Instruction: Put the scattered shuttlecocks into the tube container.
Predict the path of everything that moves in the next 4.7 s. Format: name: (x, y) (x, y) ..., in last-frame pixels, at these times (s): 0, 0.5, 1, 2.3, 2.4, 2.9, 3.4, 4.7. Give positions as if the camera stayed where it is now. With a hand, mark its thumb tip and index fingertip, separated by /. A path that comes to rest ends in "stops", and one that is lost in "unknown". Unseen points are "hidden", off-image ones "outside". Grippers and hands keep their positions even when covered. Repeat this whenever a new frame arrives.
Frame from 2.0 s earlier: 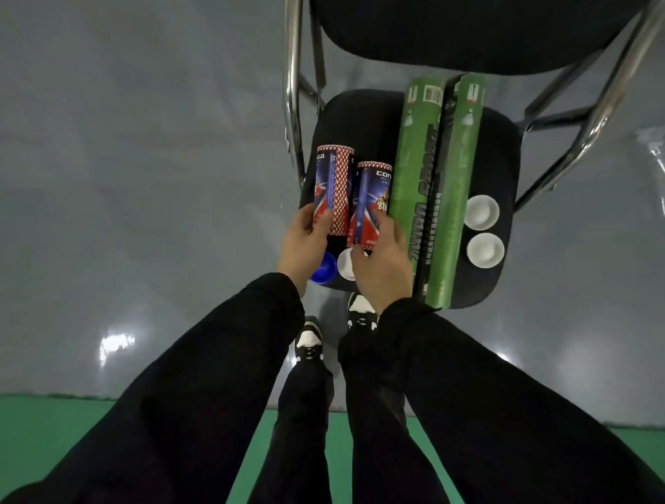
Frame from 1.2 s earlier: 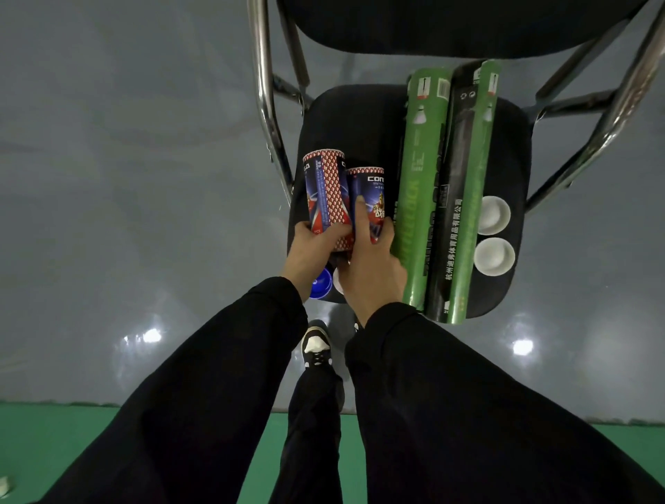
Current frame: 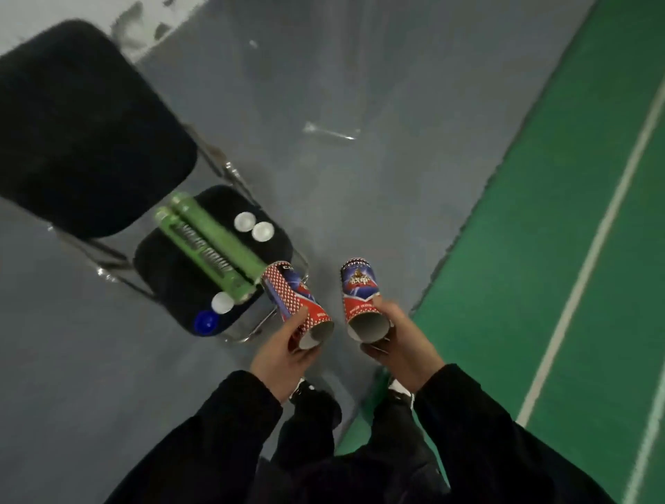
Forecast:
short red and blue shuttlecock tube: (297, 303) (660, 380) outside outside outside outside outside outside
short red and blue shuttlecock tube: (363, 299) outside outside outside outside outside outside outside
left hand: (306, 312)/(310, 314) outside/(655, 359) outside outside outside outside outside outside
right hand: (372, 301)/(360, 308) outside outside outside outside outside outside outside

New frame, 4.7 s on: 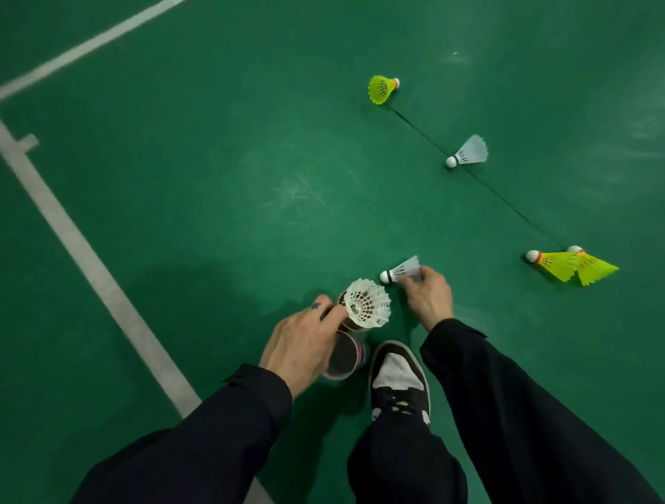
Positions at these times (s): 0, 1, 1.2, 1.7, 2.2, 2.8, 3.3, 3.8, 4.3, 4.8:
short red and blue shuttlecock tube: (344, 355) (350, 355) (359, 339) (374, 219) (360, 75) (408, 111) (391, 101) (459, 173) (451, 169) (467, 172)
short red and blue shuttlecock tube: (355, 315) (365, 307) (378, 295) (368, 181) (373, 27) (447, 92) (407, 69) (480, 140) (480, 139) (449, 158)
white shuttlecock: (402, 271) hidden hidden (372, 177) (382, 19) hidden hidden hidden hidden hidden
white shuttlecock: (469, 152) (469, 152) (469, 152) (469, 152) (458, 154) (454, 89) (411, 81) (474, 148) (484, 143) (473, 160)
yellow shuttlecock: (554, 263) (554, 263) (554, 263) (554, 263) (554, 263) (554, 263) (554, 263) (558, 263) (486, 161) (481, 167)
left hand: (326, 345)/(335, 321) (342, 337)/(360, 273) (358, 318)/(380, 267) (376, 202)/(362, 164) (372, 54)/(372, 17) (427, 102)/(459, 75) (395, 83)/(412, 63) (460, 164)/(495, 128) (477, 162)/(498, 116) (492, 150)/(482, 150)
right hand: (400, 275)/(404, 275) (366, 337)/(358, 327) (379, 331)/(356, 320) (415, 182)/(401, 173) (458, 141)/(459, 148) (436, 93)/(439, 82) (473, 99)/(472, 75) (556, 252)/(566, 264) (483, 166)/(483, 162) (458, 172)/(459, 182)

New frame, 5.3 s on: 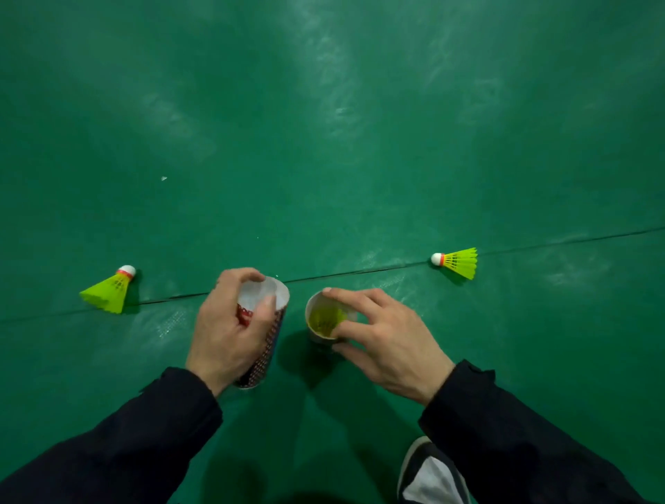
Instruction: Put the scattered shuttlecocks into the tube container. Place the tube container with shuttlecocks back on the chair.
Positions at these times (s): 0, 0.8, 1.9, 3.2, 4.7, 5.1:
short red and blue shuttlecock tube: (326, 318) (307, 307) (3, 370) hidden hidden hidden
short red and blue shuttlecock tube: (258, 330) (283, 325) outside hidden hidden hidden
yellow shuttlecock: (326, 317) (306, 305) hidden hidden hidden hidden
yellow shuttlecock: (457, 262) (457, 260) (36, 363) hidden hidden hidden
yellow shuttlecock: (110, 291) (110, 291) (70, 299) hidden hidden hidden
left hand: (269, 297)/(260, 275) (319, 329)/(300, 280) (29, 389)/outside unknown
right hand: (333, 346)/(336, 336) (447, 255)/(498, 252) (84, 303)/(55, 282) unknown

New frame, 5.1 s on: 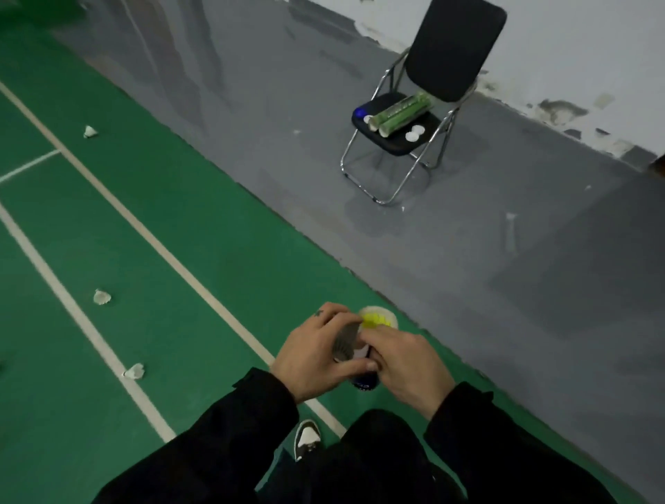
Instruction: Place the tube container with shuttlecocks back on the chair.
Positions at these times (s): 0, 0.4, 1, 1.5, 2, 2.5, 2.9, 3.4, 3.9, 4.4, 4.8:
short red and blue shuttlecock tube: (372, 348) (392, 173) (370, 57) (366, 26) (393, 63) stops
short red and blue shuttlecock tube: (350, 345) (376, 176) (365, 58) (365, 18) (389, 54) (386, 56) (384, 56) (382, 62) (381, 64) stops
white tube cap: (369, 119) (369, 119) (369, 119) (369, 119) (369, 119) (368, 115) (374, 100) (382, 79) (382, 79) (383, 73) (384, 74)
white shuttlecock: (349, 342) (369, 207) (361, 101) (359, 54) (384, 83) (382, 85) (381, 85) hidden hidden hidden hidden
yellow shuttlecock: (377, 322) (398, 146) (373, 30) (369, 4) (396, 46) stops
left hand: (375, 359)/(362, 322) (363, 203)/(381, 196) (361, 89)/(362, 91) (359, 47)/(357, 49) (385, 77)/(387, 80) (383, 82)/(390, 78) (379, 83)/(382, 83) (377, 92)/(382, 87) stops
right hand: (368, 357)/(353, 344) (385, 205)/(379, 207) (373, 82)/(362, 84) (387, 56)/(386, 52) (394, 91)/(395, 88) (366, 113)/(368, 113) (366, 120)/(369, 117) (377, 80)/(383, 81) (378, 83)/(382, 84) (380, 81)/(381, 84) (378, 86)/(379, 85)

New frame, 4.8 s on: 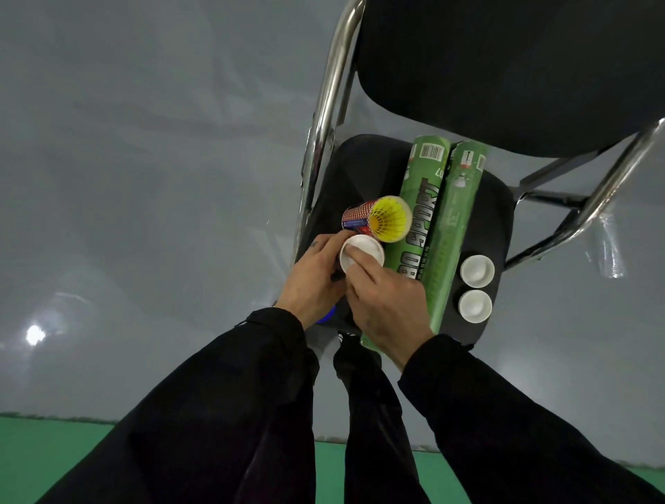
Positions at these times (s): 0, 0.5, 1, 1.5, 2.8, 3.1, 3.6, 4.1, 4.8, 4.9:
short red and blue shuttlecock tube: (377, 219) (377, 219) (377, 219) (377, 219) (389, 220) (396, 212) (382, 221) (375, 223) stops
short red and blue shuttlecock tube: (354, 261) (353, 262) (358, 255) (357, 261) (392, 230) stops
blue tube cap: (327, 314) (327, 314) (327, 314) (325, 309) (391, 216) (398, 209) (382, 221) stops
white tube cap: (362, 255) (360, 255) (365, 248) (363, 255) (397, 227) stops
left hand: (350, 274)/(350, 233) (339, 251)/(348, 234) (348, 241)/(354, 228) (340, 246)/(349, 229) (396, 238)/(371, 197) (404, 233)/(377, 189) (364, 211)/(361, 198) (357, 215)/(357, 201) (363, 206)/(365, 206) (362, 204)/(364, 207)
right hand: (353, 275)/(349, 256) (351, 276)/(354, 272) (351, 288)/(354, 261) (325, 323)/(316, 307) (401, 245)/(390, 230) (405, 242)/(398, 227) (405, 197)/(405, 182) (392, 207)/(384, 201) (391, 207)/(383, 209) (390, 200)/(381, 203)

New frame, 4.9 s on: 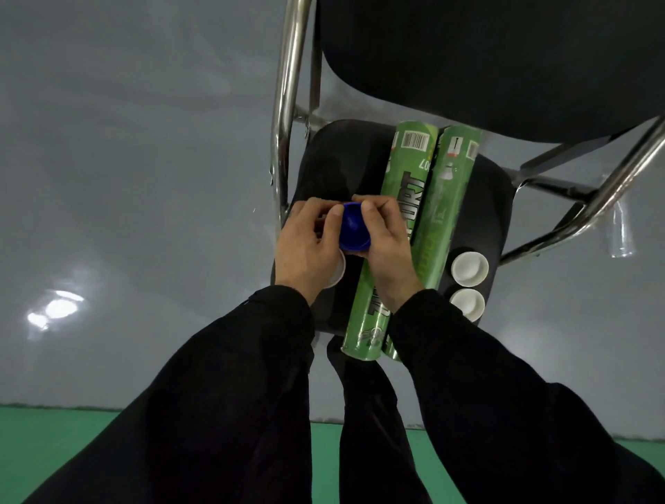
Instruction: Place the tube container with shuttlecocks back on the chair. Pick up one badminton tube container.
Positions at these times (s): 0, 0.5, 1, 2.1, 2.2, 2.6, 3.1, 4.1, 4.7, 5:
short red and blue shuttlecock tube: (352, 230) (351, 231) (347, 229) (352, 194) (357, 189) (363, 215) (363, 215) (363, 215) hidden hidden
short red and blue shuttlecock tube: (332, 269) (332, 269) (332, 269) (302, 264) (297, 248) (324, 254) (334, 258) hidden hidden hidden
long green and black shuttlecock tube: (436, 237) (436, 237) (436, 237) (436, 237) (436, 237) (436, 237) (450, 253) outside outside outside
blue tube cap: (354, 227) (355, 229) (351, 227) (352, 240) (348, 243) hidden hidden hidden hidden hidden
white tube cap: (336, 269) (336, 269) (336, 269) (310, 317) (309, 301) hidden hidden hidden hidden hidden
left hand: (336, 208)/(339, 210) (331, 213)/(336, 199) (328, 210)/(332, 198) (294, 255)/(280, 238) (298, 243)/(277, 222) (330, 265)/(299, 221) (337, 275)/(306, 230) outside outside outside
right hand: (366, 204)/(357, 206) (348, 246)/(357, 201) (368, 214)/(356, 195) (371, 228)/(370, 194) (364, 238)/(361, 203) (401, 281)/(429, 250) (421, 305)/(468, 278) unknown

